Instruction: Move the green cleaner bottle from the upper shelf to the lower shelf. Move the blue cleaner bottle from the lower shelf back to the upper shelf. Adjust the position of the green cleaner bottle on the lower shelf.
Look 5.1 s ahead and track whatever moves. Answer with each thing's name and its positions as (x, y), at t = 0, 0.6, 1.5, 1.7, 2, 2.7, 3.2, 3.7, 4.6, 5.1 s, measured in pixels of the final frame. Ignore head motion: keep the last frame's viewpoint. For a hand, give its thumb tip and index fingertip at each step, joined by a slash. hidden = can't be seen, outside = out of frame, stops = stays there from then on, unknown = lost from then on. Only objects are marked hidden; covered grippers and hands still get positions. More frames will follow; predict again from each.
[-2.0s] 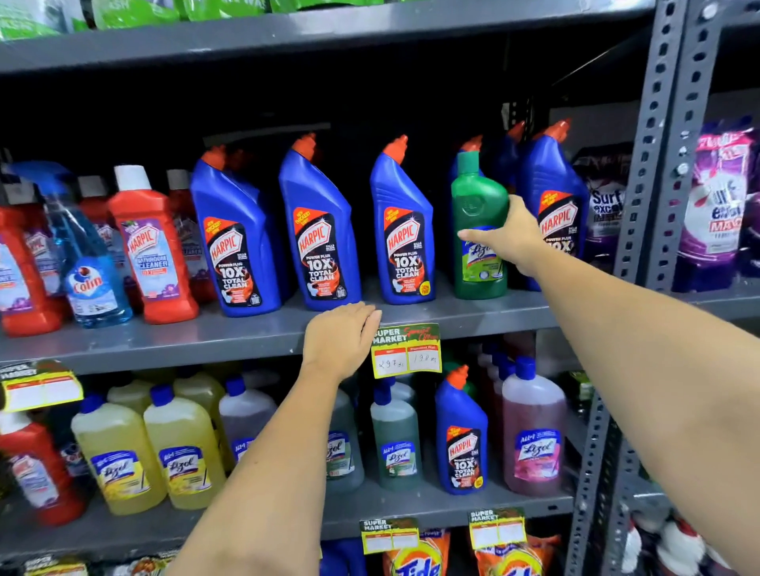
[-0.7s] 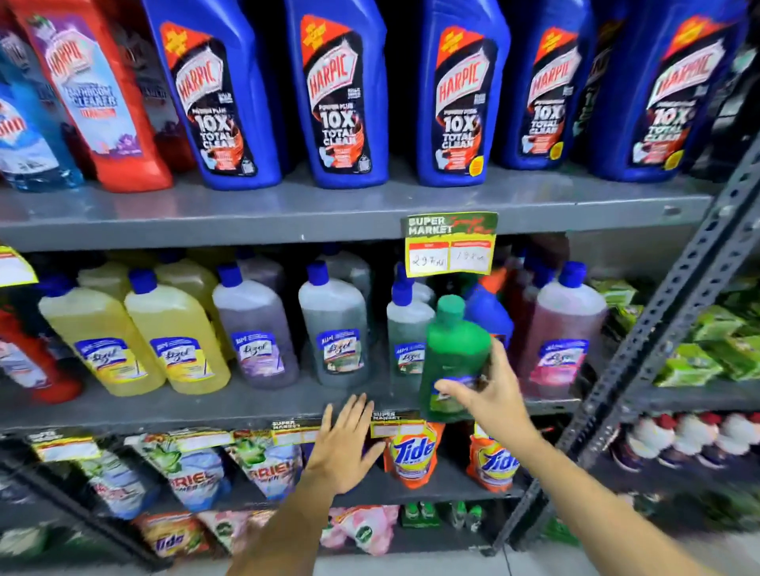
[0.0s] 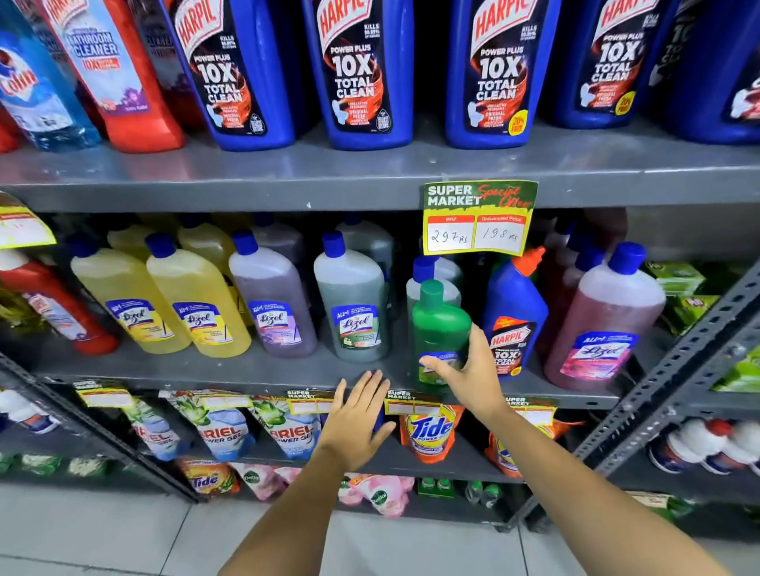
blue Harpic cleaner bottle: (513, 315) (513, 315) (530, 344) (591, 317) outside outside outside outside (644, 9) (644, 9)
left hand: (392, 418)/(383, 377) (392, 417)/(384, 377) (431, 314)/(441, 272) (437, 205)/(443, 145) (430, 190)/(431, 153) (429, 186)/(427, 161) (430, 186)/(427, 161) (430, 185)/(427, 160) (414, 220)/(407, 167) (385, 436)/(378, 405)
right hand: (420, 360)/(445, 324) (487, 354)/(551, 323) (494, 377)/(534, 350) (531, 365)/(574, 317) (700, 112)/(732, 51) (595, 65)/(654, 20) (546, 102)/(697, 5) (556, 105)/(688, 8) (637, 87)/(736, 33) (435, 355)/(480, 321)

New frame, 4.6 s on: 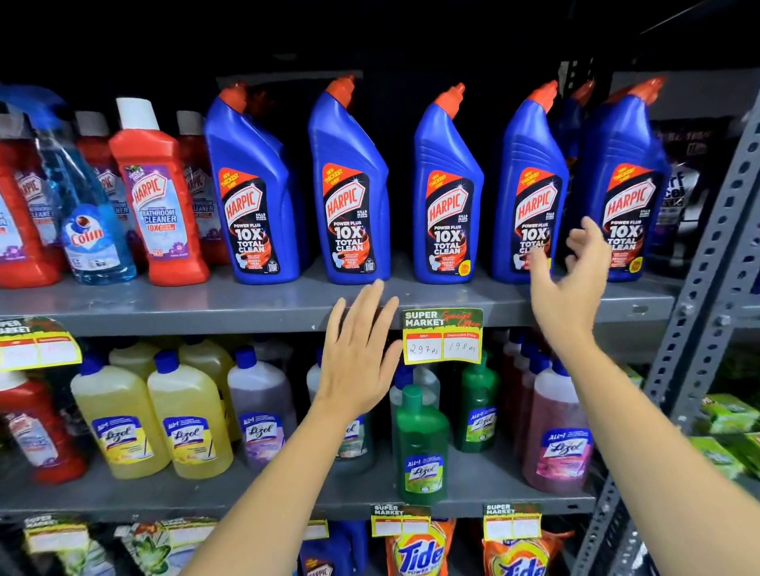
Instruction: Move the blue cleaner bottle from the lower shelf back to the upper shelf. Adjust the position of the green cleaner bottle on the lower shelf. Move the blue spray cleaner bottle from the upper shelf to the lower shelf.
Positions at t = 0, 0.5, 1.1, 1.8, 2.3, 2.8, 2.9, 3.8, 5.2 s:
green Lizol cleaner bottle: (422, 448) (422, 448) (438, 431) (483, 423) (487, 420) (488, 421) (488, 419) (458, 403) hidden
left hand: (396, 337)/(389, 298) (373, 560)/(365, 523) (373, 547)/(366, 508) (370, 548)/(363, 517) (369, 545)/(368, 501) (370, 544)/(368, 497) (370, 545)/(368, 500) (111, 337)/(109, 303) outside
right hand: (534, 251)/(583, 224) (419, 460)/(457, 424) (408, 472)/(457, 443) (453, 463)/(496, 435) (459, 460)/(503, 437) (458, 457)/(505, 434) (458, 457)/(505, 433) (245, 309)/(238, 286) (45, 208)/(98, 187)

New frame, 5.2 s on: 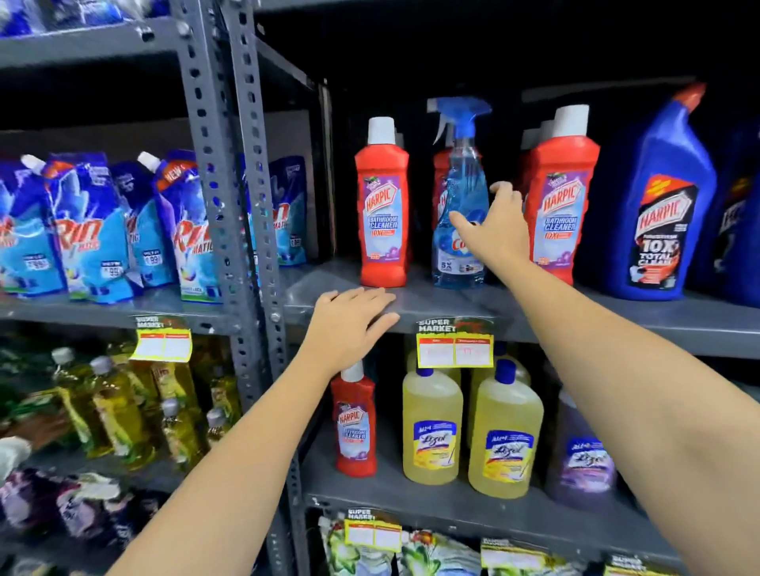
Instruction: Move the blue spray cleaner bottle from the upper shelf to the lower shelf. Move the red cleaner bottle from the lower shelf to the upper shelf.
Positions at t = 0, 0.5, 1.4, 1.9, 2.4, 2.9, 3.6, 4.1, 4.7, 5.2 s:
blue Colin spray bottle: (460, 202) (464, 195) (456, 444) (441, 434) (437, 431) (423, 427) stops
red Harpic cleaner bottle: (354, 422) (354, 422) (354, 422) (354, 422) (354, 422) (354, 422) (353, 408) (459, 177) (458, 213) (460, 208)
left hand: (390, 314)/(388, 294) (392, 313)/(388, 296) (375, 513)/(374, 478) (377, 524)/(370, 486) (373, 530)/(368, 488) (370, 531)/(366, 489) (368, 538)/(366, 495) (367, 354)/(363, 318) (387, 318)/(377, 300) (387, 317)/(378, 299)
right hand: (451, 213)/(488, 195) (434, 218)/(479, 206) (429, 483)/(462, 445) (413, 457)/(448, 431) (416, 476)/(454, 449) (358, 426)/(382, 399) (348, 426)/(356, 402) (433, 194)/(453, 171) (449, 219)/(465, 203) (444, 280)/(460, 247)

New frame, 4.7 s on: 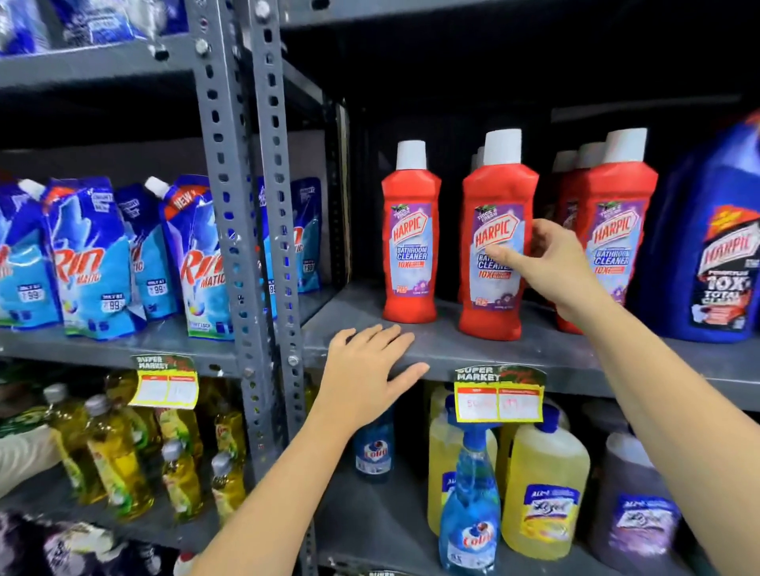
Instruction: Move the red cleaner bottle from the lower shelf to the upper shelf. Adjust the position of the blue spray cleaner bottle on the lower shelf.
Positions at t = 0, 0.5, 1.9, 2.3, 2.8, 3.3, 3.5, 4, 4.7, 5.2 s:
blue Colin spray bottle: (470, 499) (470, 499) (470, 499) (470, 499) (470, 494) (405, 473) (389, 461) (373, 452) stops
red Harpic cleaner bottle: (495, 243) (494, 237) (491, 269) stops
left hand: (420, 364)/(405, 339) (420, 362)/(406, 338) (403, 365)/(392, 326) (384, 540)/(381, 502) outside/(368, 532) outside/(366, 532) outside/(363, 542) stops
right hand: (488, 252)/(504, 233) (480, 318)/(495, 280) (540, 264)/(550, 248) (526, 472)/(529, 453) (459, 540)/(481, 510) (395, 519)/(423, 503) (379, 507)/(406, 494) (364, 492)/(390, 461) (362, 491)/(383, 464) (357, 489)/(379, 461)

